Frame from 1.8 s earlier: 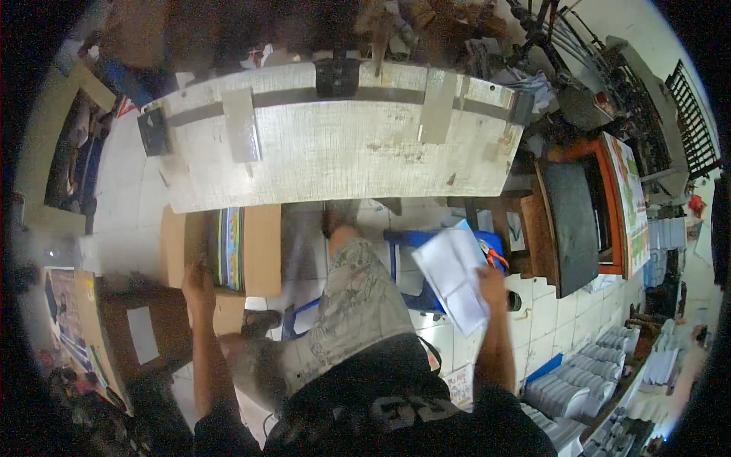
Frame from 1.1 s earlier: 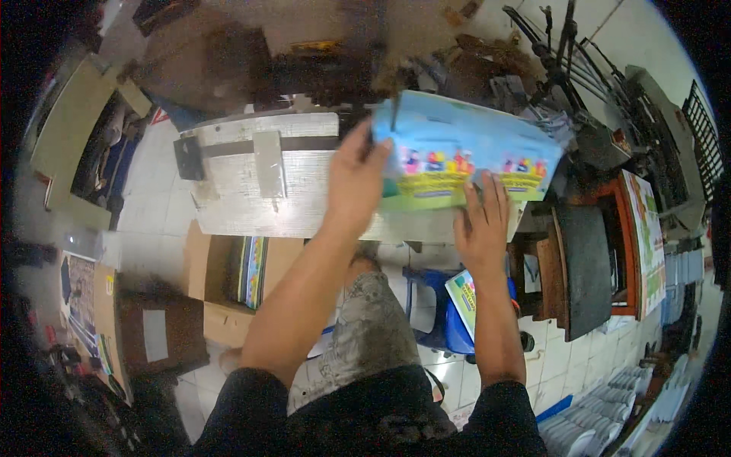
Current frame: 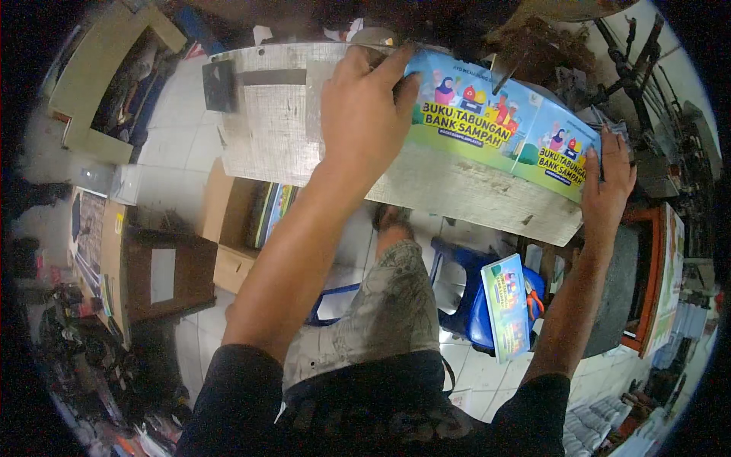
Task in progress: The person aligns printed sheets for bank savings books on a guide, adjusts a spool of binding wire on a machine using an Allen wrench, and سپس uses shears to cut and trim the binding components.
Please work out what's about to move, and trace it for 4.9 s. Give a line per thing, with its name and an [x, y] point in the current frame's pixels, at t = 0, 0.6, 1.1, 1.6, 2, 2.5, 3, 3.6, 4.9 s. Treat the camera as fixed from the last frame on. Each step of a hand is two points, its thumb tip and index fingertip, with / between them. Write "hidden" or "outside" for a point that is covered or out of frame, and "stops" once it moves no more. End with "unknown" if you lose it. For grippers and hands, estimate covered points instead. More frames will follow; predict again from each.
blue illustrated savings booklet: [516, 131] [522, 134] [493, 121] [443, 103] [484, 118] [480, 114] [483, 116] [479, 114] [402, 94]
left hand: [415, 79]/[403, 52] [416, 80]/[401, 55] [365, 73]/[355, 48] [302, 61]/[282, 50] [355, 81]/[341, 47] [361, 94]/[352, 46] [363, 81]/[340, 37] [364, 74]/[344, 34] [287, 74]/[266, 42]
right hand: [590, 152]/[603, 130] [594, 161]/[613, 140] [576, 154]/[606, 134] [545, 140]/[580, 108] [568, 146]/[595, 123] [560, 147]/[587, 115] [559, 138]/[584, 105] [532, 120]/[547, 88] [513, 127]/[542, 89]

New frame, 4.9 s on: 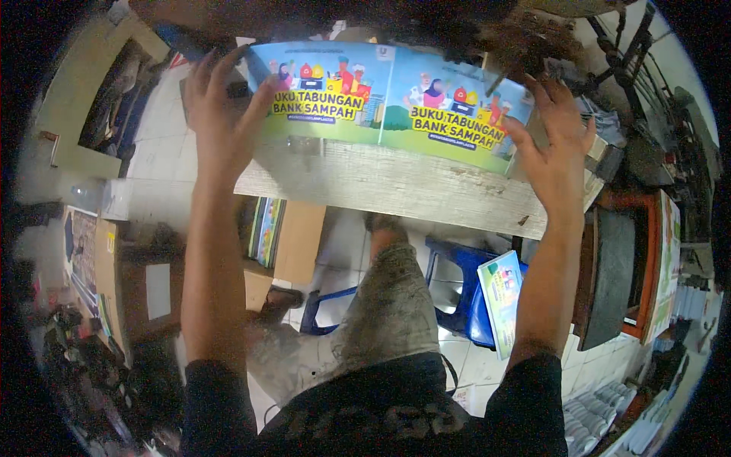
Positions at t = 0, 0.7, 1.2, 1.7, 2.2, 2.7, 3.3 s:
blue illustrated savings booklet: [386, 97] [384, 95] [335, 95] [324, 92] [347, 261] [333, 329] [346, 345]
left hand: [265, 83]/[241, 51] [267, 84]/[241, 49] [231, 99]/[208, 62] [225, 96]/[195, 66] [250, 299]/[250, 258] [230, 394]/[219, 393] [207, 416]/[205, 419]
right hand: [503, 125]/[532, 84] [506, 116]/[532, 80] [453, 110]/[488, 71] [446, 99]/[483, 73] [436, 279]/[432, 254] [442, 376]/[450, 380] [444, 402]/[454, 397]

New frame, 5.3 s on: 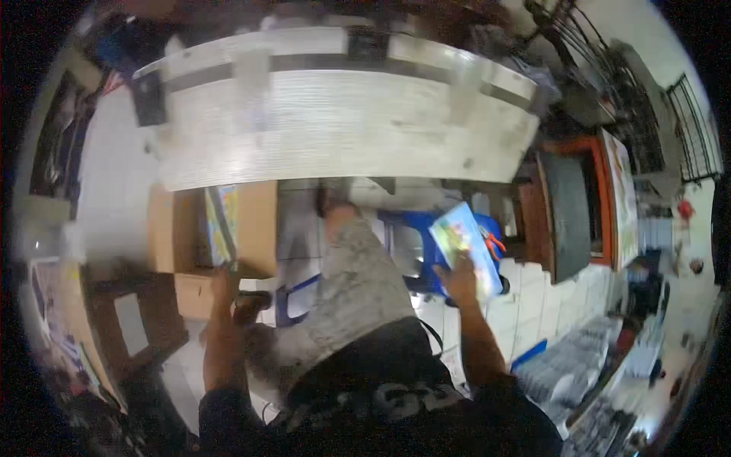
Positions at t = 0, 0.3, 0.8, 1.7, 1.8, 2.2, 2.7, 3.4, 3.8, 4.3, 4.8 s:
blue illustrated savings booklet: [465, 251] [451, 259] [445, 259] [501, 95] [500, 96] [435, 80] [426, 74] [424, 78] [422, 77] [397, 73] [345, 70]
left hand: [242, 270]/[237, 259] [228, 276]/[220, 267] [220, 273]/[215, 266] [433, 109]/[432, 97] [427, 102]/[424, 91] [333, 58]/[318, 48] [313, 57]/[303, 20] [296, 77]/[287, 26] [298, 71]/[288, 23] [263, 67]/[249, 26] [225, 79]/[210, 35]
right hand: [442, 268]/[463, 251] [436, 269]/[461, 255] [432, 268]/[457, 254] [477, 154]/[471, 130] [474, 152]/[466, 130] [486, 142]/[508, 113] [503, 81]/[516, 60] [481, 82]/[493, 51] [479, 79]/[490, 49] [477, 83]/[512, 59] [453, 84]/[481, 45]

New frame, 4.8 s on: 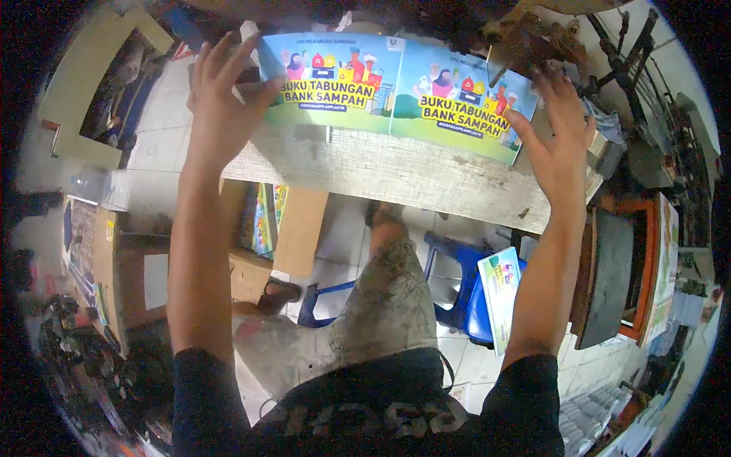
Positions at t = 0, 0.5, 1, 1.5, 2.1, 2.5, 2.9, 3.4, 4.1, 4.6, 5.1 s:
blue illustrated savings booklet: [396, 88] [398, 90] [394, 87] [343, 83] [341, 89] [331, 163] [235, 259] [268, 218] stops
blue illustrated savings booklet: [500, 296] [500, 296] [500, 296] [500, 296] [500, 296] [500, 296] [500, 296] [494, 294] [483, 288] [616, 162] [564, 142]
left hand: [271, 82]/[256, 35] [264, 77]/[252, 33] [267, 77]/[255, 33] [234, 91]/[222, 48] [237, 101]/[226, 53] [337, 250]/[366, 221] [214, 277]/[212, 268] [256, 223]/[248, 205] [249, 225]/[251, 210] [472, 166]/[469, 140] [459, 94]/[451, 74]
right hand: [507, 118]/[541, 78] [513, 124]/[538, 81] [512, 120]/[538, 80] [464, 105]/[497, 64] [465, 111]/[497, 78] [462, 294]/[465, 282] [463, 288]/[478, 246] [461, 299]/[486, 285] [470, 294]/[489, 280] [590, 201]/[602, 172] [531, 189]/[536, 153]

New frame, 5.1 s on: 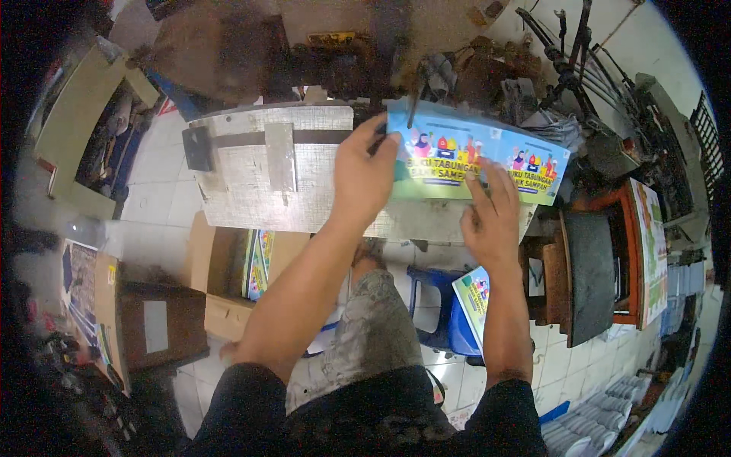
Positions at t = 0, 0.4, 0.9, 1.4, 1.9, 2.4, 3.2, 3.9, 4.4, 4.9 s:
blue illustrated savings booklet: [489, 158] [462, 157] [361, 142] [340, 141] [340, 140] [339, 141] [301, 145] [300, 144] [340, 142] [323, 137]
left hand: [395, 138]/[388, 122] [355, 135]/[345, 114] [247, 131]/[240, 112] [237, 133]/[230, 114] [243, 128]/[235, 105] [249, 131]/[237, 106] [214, 140]/[207, 115] [213, 147]/[205, 114] [241, 150]/[230, 117] [224, 146]/[211, 121]
right hand: [476, 206]/[470, 174] [521, 196]/[532, 162] [494, 161]/[510, 127] [450, 150]/[464, 111] [456, 145]/[470, 112] [456, 140]/[469, 108] [424, 142]/[433, 109] [415, 136]/[434, 107] [435, 129]/[456, 102] [429, 129]/[442, 104]

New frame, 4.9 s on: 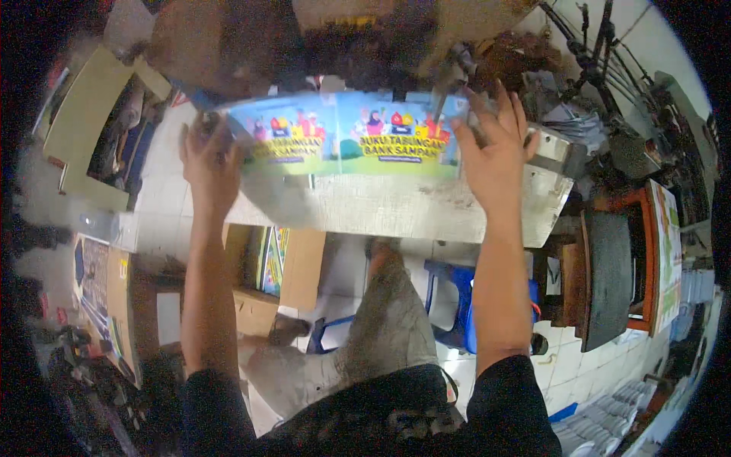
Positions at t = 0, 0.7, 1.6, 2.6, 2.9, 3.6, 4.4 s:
blue illustrated savings booklet: [339, 134] [436, 142] [436, 143] [420, 136] [354, 139] [365, 138] [360, 136]
left hand: [234, 143]/[220, 118] [317, 139]/[303, 102] [319, 139]/[310, 94] [308, 139]/[284, 97] [258, 144]/[238, 109] [266, 140]/[243, 100] [265, 135]/[244, 97]
right hand: [453, 126]/[465, 99] [526, 132]/[550, 119] [497, 142]/[510, 107] [505, 147]/[539, 116] [457, 148]/[486, 104] [480, 146]/[497, 109] [474, 137]/[491, 106]

